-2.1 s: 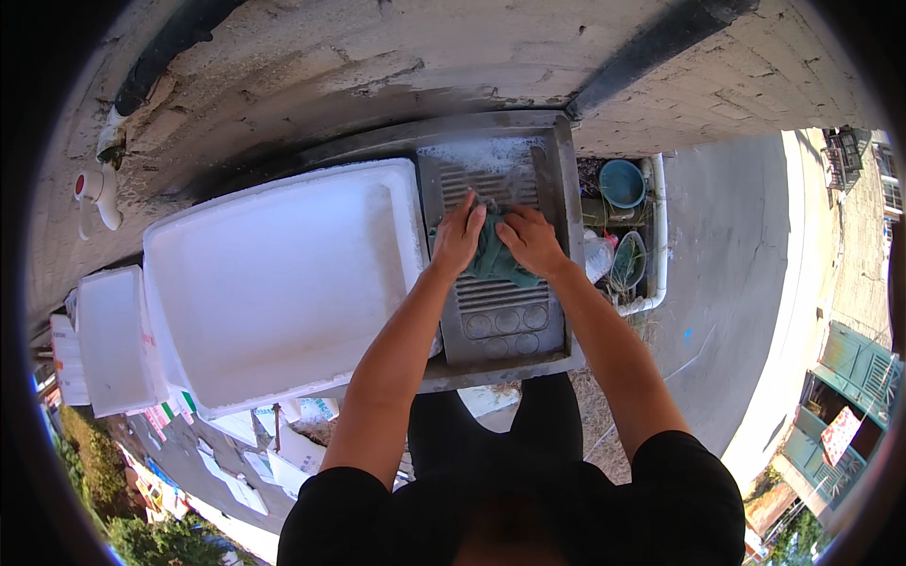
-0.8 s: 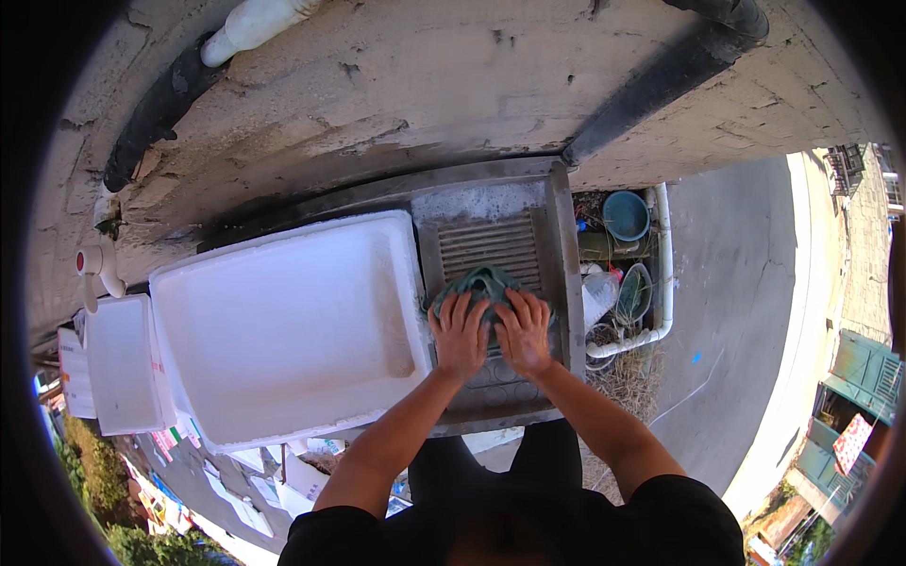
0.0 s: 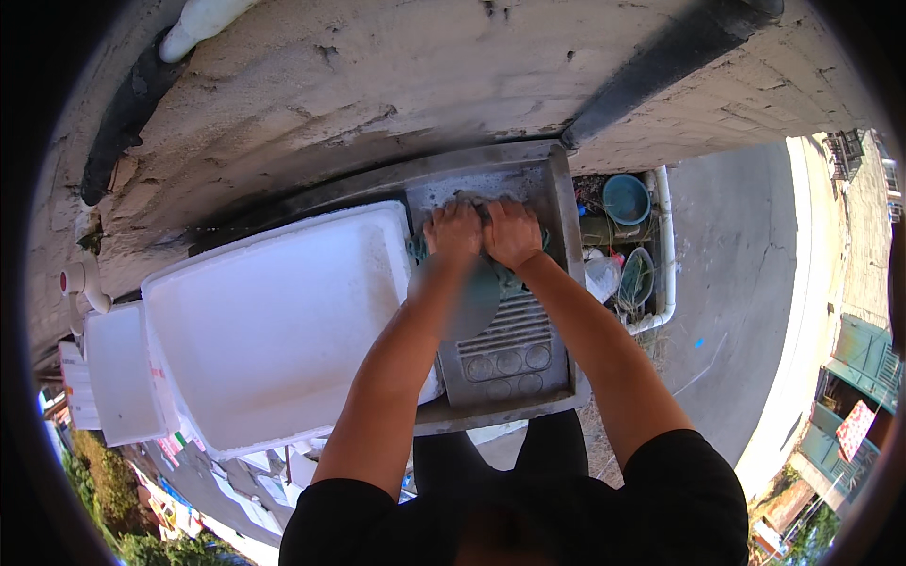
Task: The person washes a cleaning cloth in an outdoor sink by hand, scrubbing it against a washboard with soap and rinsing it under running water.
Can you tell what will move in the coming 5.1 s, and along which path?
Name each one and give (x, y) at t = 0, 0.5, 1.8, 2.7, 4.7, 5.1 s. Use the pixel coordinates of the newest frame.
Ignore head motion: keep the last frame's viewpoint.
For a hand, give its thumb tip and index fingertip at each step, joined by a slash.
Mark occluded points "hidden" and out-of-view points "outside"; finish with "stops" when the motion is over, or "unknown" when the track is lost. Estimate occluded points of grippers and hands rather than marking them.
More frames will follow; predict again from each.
dark green cloth: (484, 269) (515, 341) (488, 288) (484, 289) (503, 331) (329, 333)
left hand: (475, 226)/(469, 216) (501, 353)/(500, 335) (485, 282)/(475, 259) (474, 245)/(466, 221) (488, 291)/(481, 291) (315, 365)/(301, 338)
right hand: (490, 232)/(493, 218) (506, 363)/(509, 342) (497, 296)/(494, 280) (485, 250)/(486, 227) (490, 320)/(493, 287) (363, 299)/(368, 266)

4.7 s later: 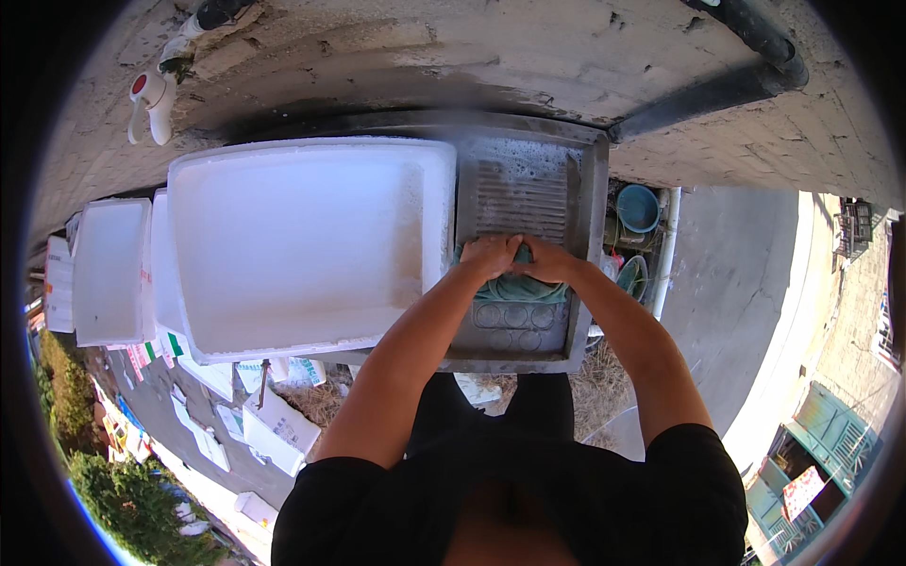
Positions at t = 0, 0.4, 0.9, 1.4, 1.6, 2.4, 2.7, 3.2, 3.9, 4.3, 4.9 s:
dark green cloth: (518, 286) (358, 249) (369, 260) (355, 277) (363, 280) stops
left hand: (511, 248)/(502, 248) (332, 281)/(322, 253) (375, 295)/(368, 270) (189, 139)/(161, 78) (187, 127)/(190, 69) (226, 140)/(234, 132) (265, 125)/(273, 120) (334, 143)/(345, 150) (191, 180)/(174, 156) (235, 227)/(200, 167) (335, 252)/(325, 221)
right hand: (507, 273)/(515, 246) (396, 227)/(408, 197) (393, 267)/(400, 239) (377, 285)/(375, 261) (351, 258)/(363, 239) (245, 126)/(236, 127) (251, 131)/(242, 132) (121, 288)/(124, 293) (158, 136)/(154, 158) (141, 181)/(142, 203) (368, 199)/(372, 201)

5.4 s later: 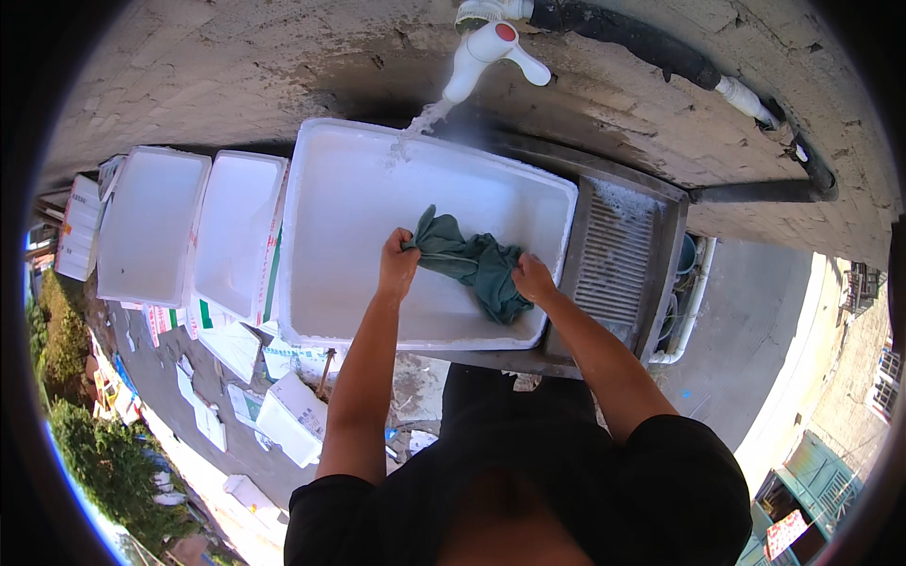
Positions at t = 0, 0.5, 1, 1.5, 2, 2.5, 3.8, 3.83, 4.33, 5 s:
dark green cloth: (453, 252) (416, 219) (420, 222) (353, 216) (359, 234) stops
dark green cloth: (503, 290) (537, 243) (502, 281) (519, 208) (501, 261) (438, 212) (422, 145) (427, 138) (409, 135) (395, 141)
left hand: (417, 254)/(412, 244) (308, 257)/(309, 241) (411, 244)/(415, 224) (316, 216)/(320, 201) (405, 290)/(402, 269) (422, 214)/(420, 218) (391, 145)/(411, 137) (390, 147)/(412, 140) (401, 128)/(408, 122) (408, 117)/(414, 120)
right hand: (515, 271)/(522, 267) (542, 294)/(541, 286) (496, 264)/(509, 253) (527, 212)/(538, 194) (510, 251)/(511, 238) (441, 221)/(452, 204) (433, 98)/(441, 89) (439, 92)/(449, 78) (426, 125)/(430, 120) (418, 133)/(425, 124)

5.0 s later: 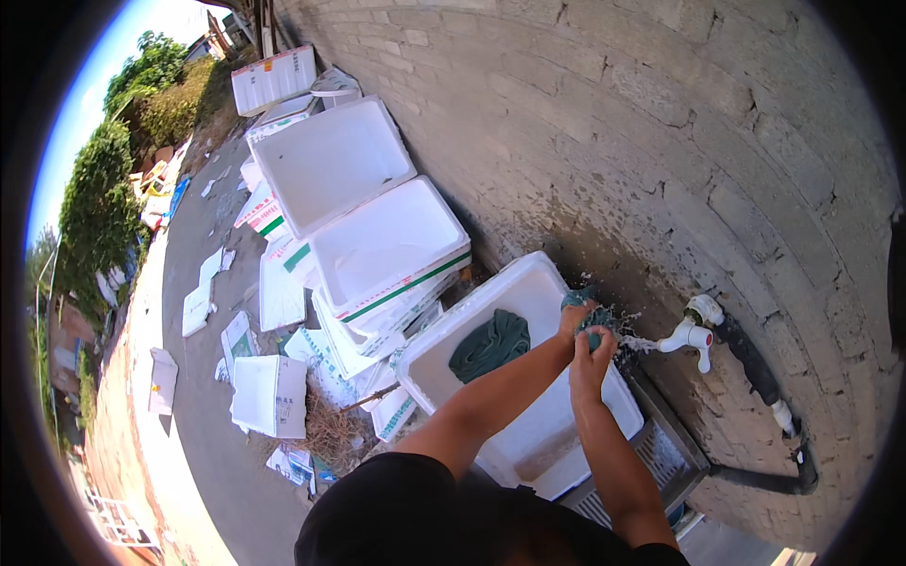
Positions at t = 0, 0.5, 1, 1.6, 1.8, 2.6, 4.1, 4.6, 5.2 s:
dark green cloth: (490, 345) (490, 345) (490, 345) (490, 345) (490, 345) (490, 345) (490, 345) (524, 352) (612, 333)
dark green cloth: (592, 320) (597, 325) (601, 325) (599, 324) (617, 332) (630, 336) (611, 348) (624, 366) (649, 435)
left hand: (610, 313)/(611, 317) (606, 300)/(619, 309) (618, 330)/(620, 322) (581, 304)/(599, 309) (603, 325)/(609, 323) (601, 315)/(614, 328) (581, 315)/(579, 322) (521, 353)/(523, 333) (588, 323)/(594, 326)
right hand: (610, 329)/(616, 326) (596, 343)/(611, 325) (636, 314)/(623, 307) (601, 335)/(609, 320) (616, 334)/(621, 324) (622, 332)/(632, 323) (610, 336)/(619, 321) (621, 376)/(633, 354) (602, 345)/(622, 324)

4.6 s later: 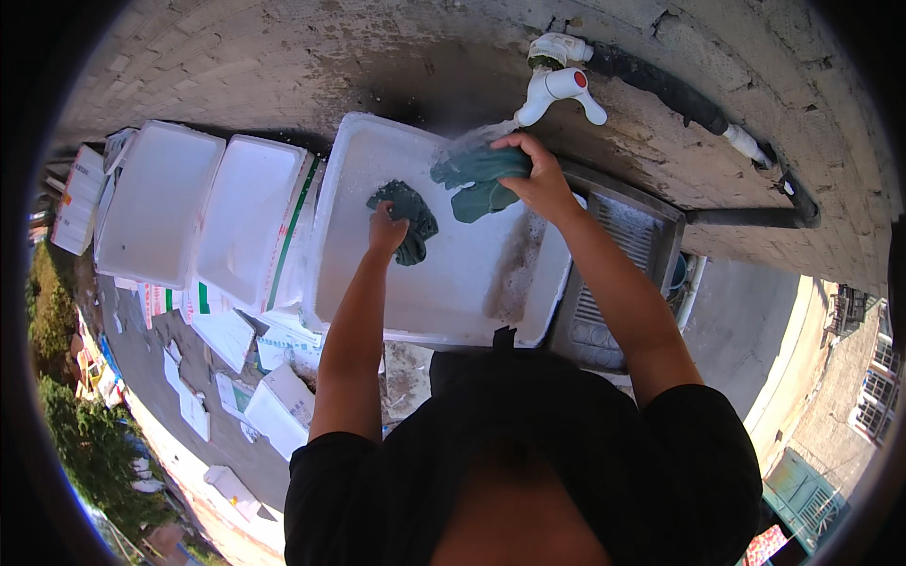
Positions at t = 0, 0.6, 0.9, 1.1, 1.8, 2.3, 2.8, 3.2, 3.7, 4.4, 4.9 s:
dark green cloth: (405, 219) (457, 147) (418, 183) (476, 161) (441, 159) (471, 159) (462, 158) (467, 164) (442, 160) (417, 122) (434, 133)
dark green cloth: (480, 178) (573, 236) (610, 263) stops
left hand: (405, 221)/(393, 203) (430, 152)/(442, 150) (425, 150)/(441, 141) (445, 147)/(453, 135) (409, 142)/(448, 136) (440, 135)/(449, 127) (441, 123)/(458, 120) (456, 136)/(443, 127) (411, 176)/(418, 183) (431, 127)/(443, 113) (456, 121)/(465, 119)
right hand: (505, 182)/(501, 151) (457, 166)/(466, 128) (432, 191)/(428, 167) (475, 140)/(471, 126) (438, 171)/(440, 130) (483, 129)/(468, 123) (454, 162)/(472, 124) (475, 126)/(459, 134) (458, 121)/(468, 129) (437, 149)/(447, 117) (476, 113)/(474, 96)

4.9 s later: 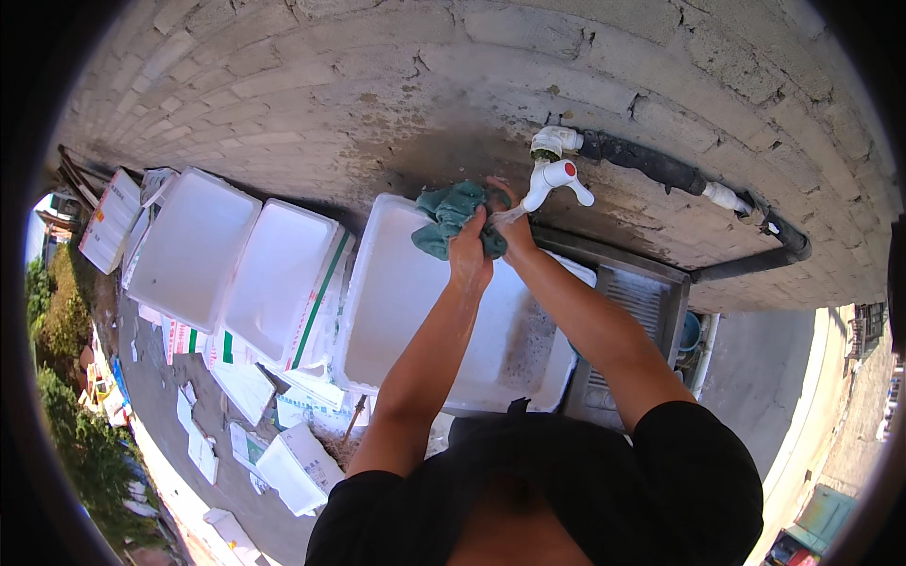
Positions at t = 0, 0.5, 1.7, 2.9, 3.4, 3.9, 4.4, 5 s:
dark green cloth: (452, 218) (468, 228) (458, 245) (473, 242) (463, 229) (464, 238) (464, 217) (498, 282)
left hand: (470, 206)/(478, 204) (435, 199)/(459, 191) (430, 259)/(425, 241) (488, 230)/(495, 213) (455, 206)/(466, 200) (479, 221)/(486, 210) (437, 199)/(449, 191) (496, 241)/(509, 244)
right hand: (487, 198)/(485, 182) (501, 216)/(496, 208) (475, 211)/(487, 201) (494, 203)/(488, 189) (466, 236)/(478, 221) (487, 208)/(486, 186) (494, 225)/(492, 213) (482, 226)/(475, 215)

